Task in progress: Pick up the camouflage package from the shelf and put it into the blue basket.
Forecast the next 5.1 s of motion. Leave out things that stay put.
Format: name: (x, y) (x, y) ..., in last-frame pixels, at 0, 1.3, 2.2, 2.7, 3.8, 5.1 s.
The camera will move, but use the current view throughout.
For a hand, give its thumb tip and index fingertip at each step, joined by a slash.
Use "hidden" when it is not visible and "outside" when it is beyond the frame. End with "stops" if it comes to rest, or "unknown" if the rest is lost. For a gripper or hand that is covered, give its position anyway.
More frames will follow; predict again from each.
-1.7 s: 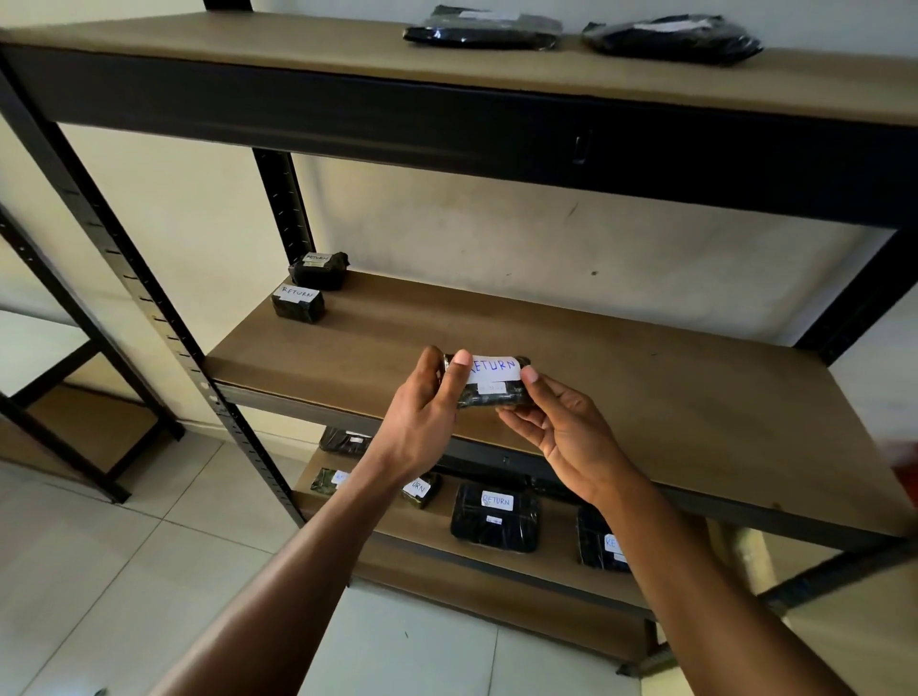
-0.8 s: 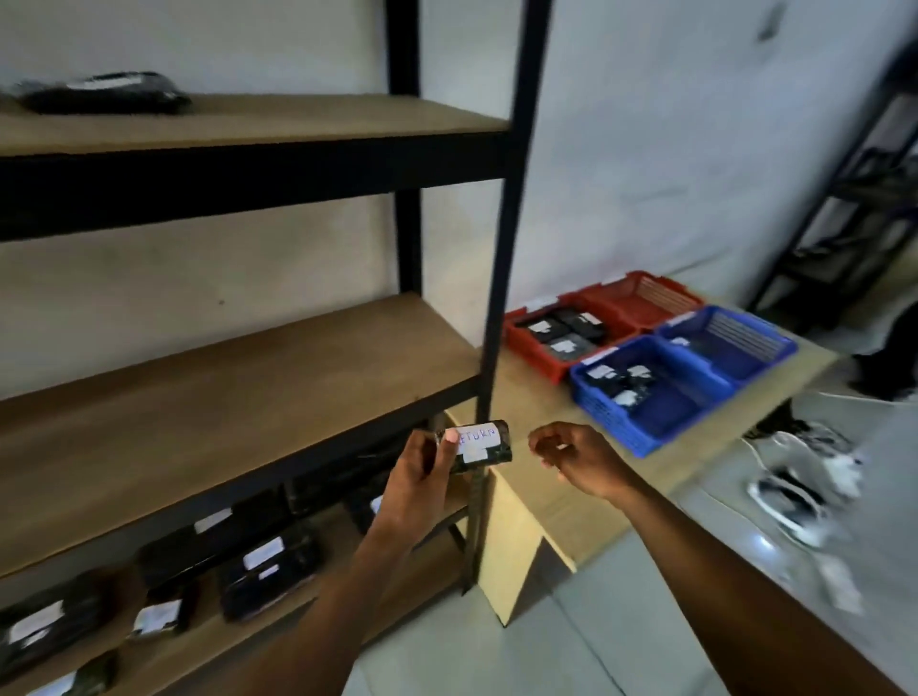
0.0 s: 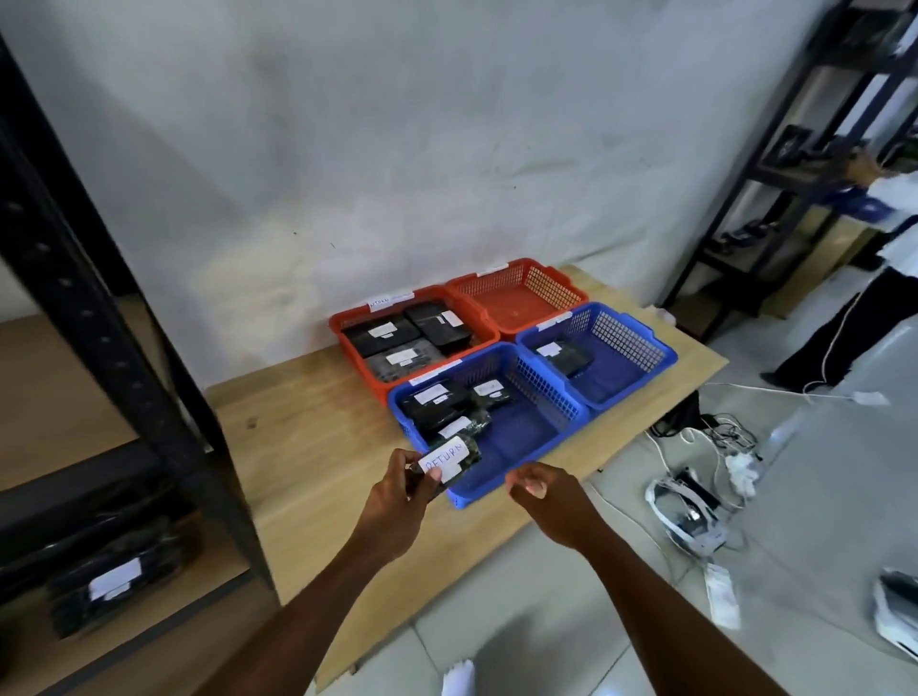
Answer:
camouflage package with blue RETURN label: (446, 461) (532, 392) (545, 387) hidden hidden hidden
left hand: (436, 470)/(427, 471) (515, 409)/(499, 406) (401, 432)/(384, 435) outside outside unknown
right hand: (511, 489)/(510, 489) (554, 377)/(551, 358) (421, 436)/(408, 427) outside outside outside

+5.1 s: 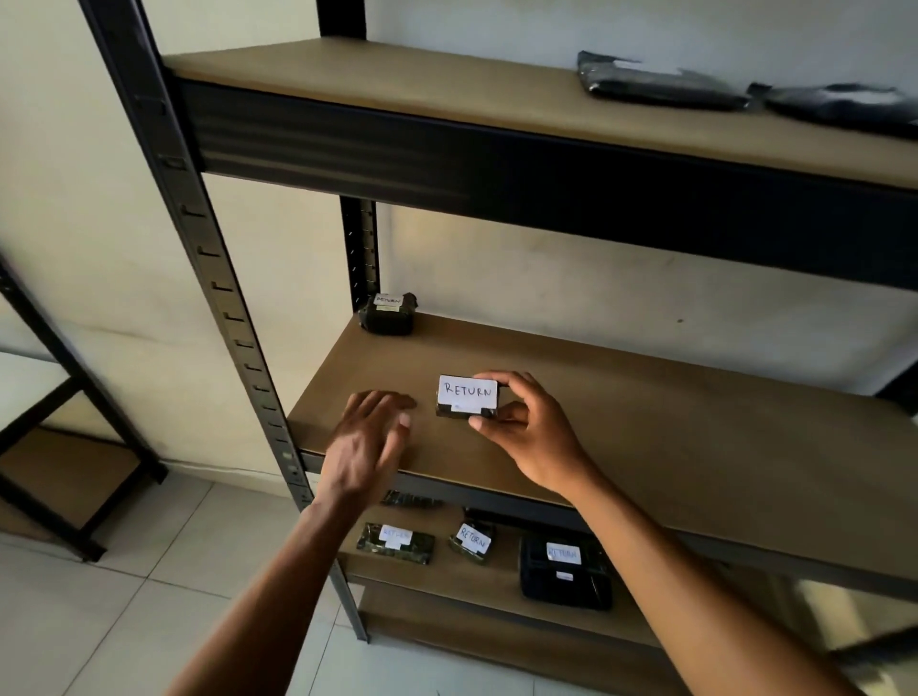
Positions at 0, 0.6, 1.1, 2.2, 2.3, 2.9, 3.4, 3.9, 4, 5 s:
small boxy camouflage package: (468, 397) (503, 441) (509, 448) (509, 446) (508, 445) (507, 460) (505, 453) (523, 450) (526, 449) outside
left hand: (405, 409)/(414, 407) (470, 410)/(474, 439) (473, 414)/(480, 421) (478, 423)/(494, 413) (482, 428)/(495, 410) (489, 408)/(470, 457) (487, 411)/(487, 459) (498, 418)/(496, 444) (502, 418)/(502, 447) outside
right hand: (473, 422)/(477, 382) (502, 473)/(513, 418) (537, 445)/(522, 418) (537, 453)/(536, 406) (537, 457)/(536, 405) (538, 443)/(507, 447) (538, 456)/(532, 440) (551, 452)/(540, 429) (570, 448)/(547, 426) outside

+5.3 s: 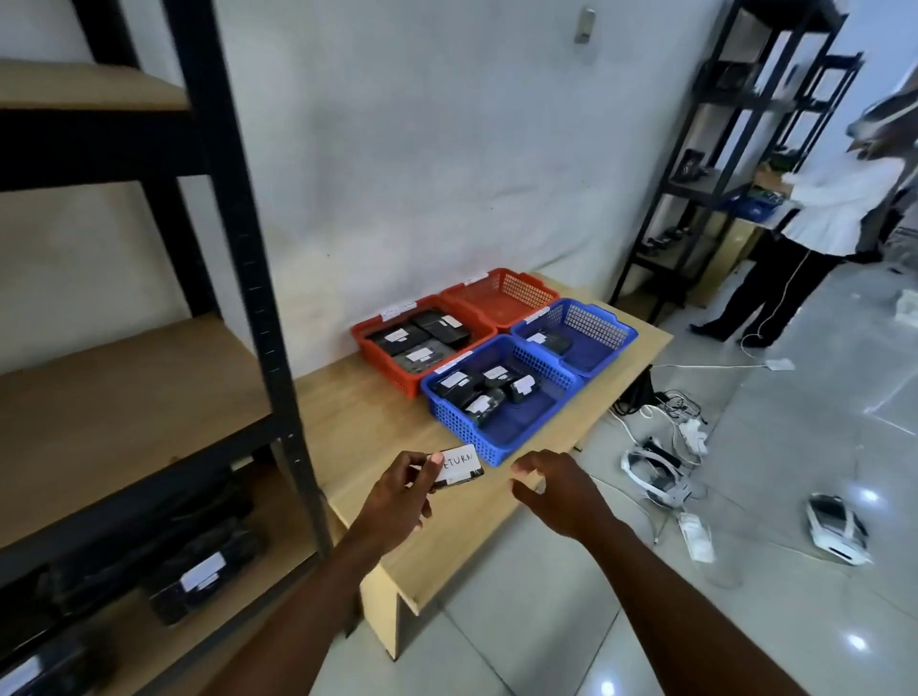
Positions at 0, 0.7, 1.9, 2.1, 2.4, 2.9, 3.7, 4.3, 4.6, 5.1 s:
small boxy camouflage package: (456, 465) (519, 408) (537, 402) (542, 400) (546, 396) hidden hidden hidden hidden hidden
left hand: (436, 457)/(438, 468) (518, 407)/(505, 407) (535, 402)/(523, 409) (540, 400)/(530, 409) (540, 390)/(534, 403) (501, 390)/(499, 392) outside outside outside outside
right hand: (510, 485)/(515, 472) (549, 405)/(550, 400) (559, 366)/(548, 344) (559, 366)/(548, 345) (558, 365)/(549, 345) (531, 372)/(516, 357) outside outside outside outside

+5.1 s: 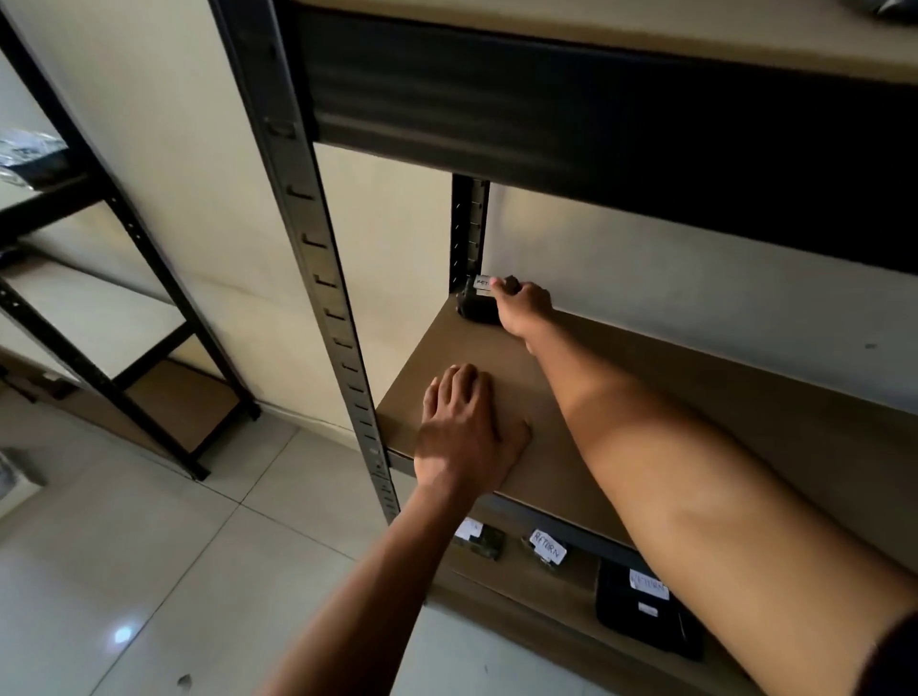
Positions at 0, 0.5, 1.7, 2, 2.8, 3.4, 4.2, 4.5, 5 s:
dark camouflage package with yellow sticker: (483, 300) (512, 317) (668, 477) (659, 479) (659, 459) (650, 474) (652, 477) (729, 505) outside
left hand: (527, 418)/(485, 376) (519, 411)/(491, 374) (628, 429)/(636, 462) (621, 427)/(644, 472) (675, 463)/(630, 446) (624, 425)/(637, 479) (628, 449)/(618, 462) (709, 475)/(687, 496) outside
right hand: (492, 272)/(511, 298) (519, 300)/(536, 301) (713, 463)/(680, 443) (699, 451)/(674, 441) (695, 441)/(640, 421) (688, 448)/(657, 438) (721, 471)/(677, 443) (782, 526)/(778, 500) outside

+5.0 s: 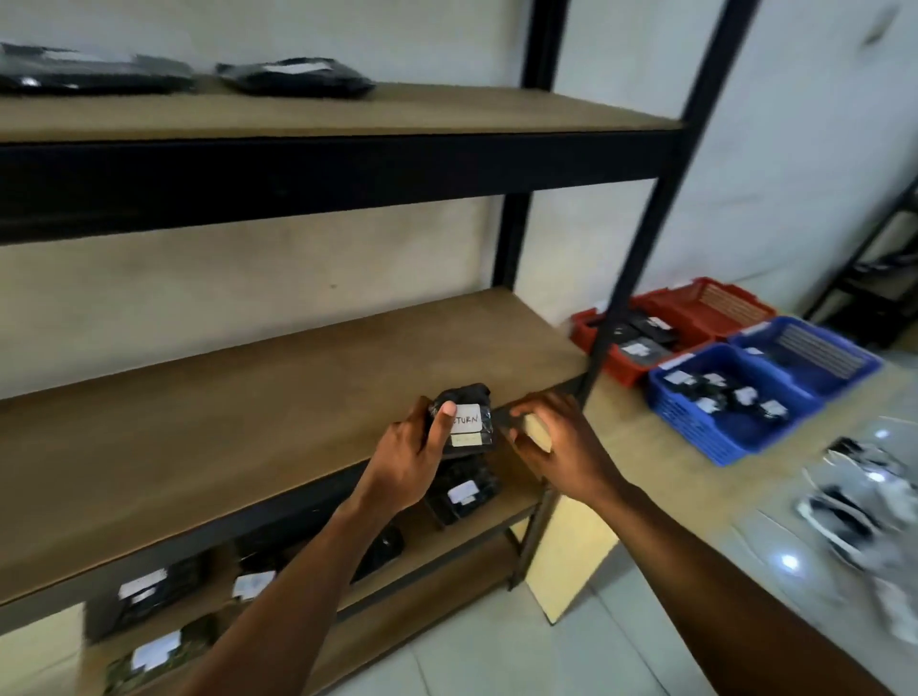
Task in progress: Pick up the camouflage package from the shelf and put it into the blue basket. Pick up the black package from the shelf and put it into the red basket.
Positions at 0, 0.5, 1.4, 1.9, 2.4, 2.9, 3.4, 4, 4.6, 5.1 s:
dark camouflage package with yellow sticker: (463, 420) (707, 450) (763, 400) (753, 422) (742, 429) (742, 430) (742, 430) (742, 430) hidden hidden
left hand: (451, 404)/(444, 418) (698, 436)/(679, 446) (764, 398)/(748, 413) (752, 420)/(738, 437) (732, 429)/(733, 443) (742, 402)/(729, 405) (701, 462)/(697, 460) (569, 539)/(557, 540) (473, 538)/(432, 524) (466, 528)/(414, 517)
right hand: (515, 434)/(516, 416) (756, 486)/(754, 472) (784, 396)/(780, 382) (781, 379)/(775, 354) (771, 387)/(774, 358) (768, 390)/(769, 357) (722, 456)/(710, 457) (578, 500)/(570, 497) (492, 488)/(495, 473) (475, 467)/(488, 464)

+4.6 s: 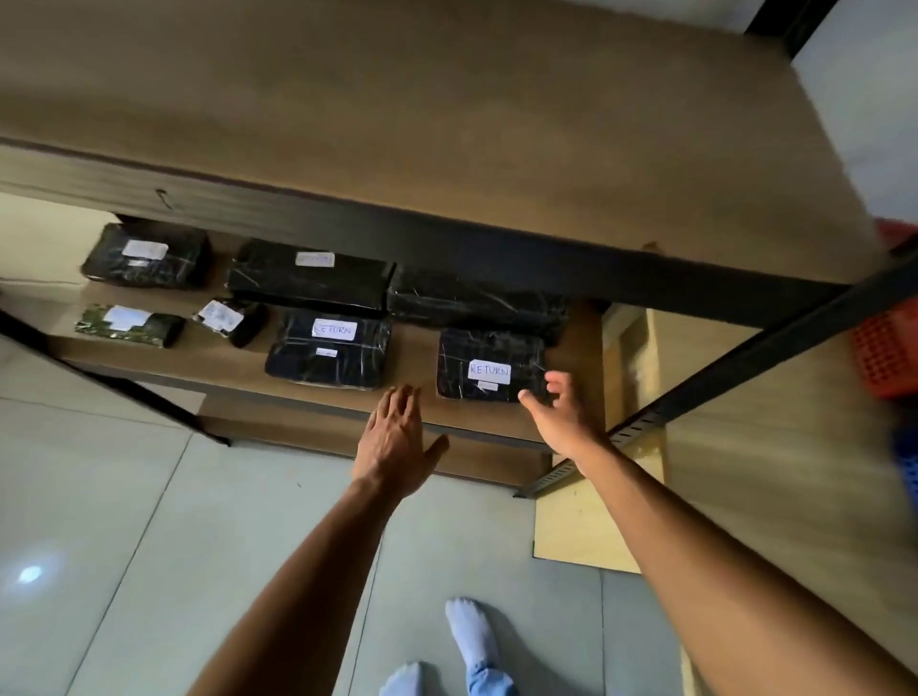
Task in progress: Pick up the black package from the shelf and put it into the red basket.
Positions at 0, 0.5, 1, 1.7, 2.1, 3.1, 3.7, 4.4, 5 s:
black wrapped package with RETURN label: (491, 367) (491, 366) (491, 375) (490, 412) (492, 418) (475, 444) (466, 441) (482, 450) (677, 556)
left hand: (450, 431)/(415, 380) (464, 413)/(418, 361) (469, 420)/(419, 362) (450, 377)/(461, 394) (448, 385)/(461, 399) (446, 399)/(428, 449) (435, 402)/(439, 453) (449, 406)/(426, 442) (609, 485)/(541, 487)
right hand: (521, 391)/(544, 377) (526, 353)/(551, 362) (527, 361)/(562, 365) (531, 405)/(545, 399) (538, 413)/(551, 391) (518, 442)/(505, 450) (507, 430)/(516, 433) (515, 458)/(509, 449) (810, 546)/(781, 555)

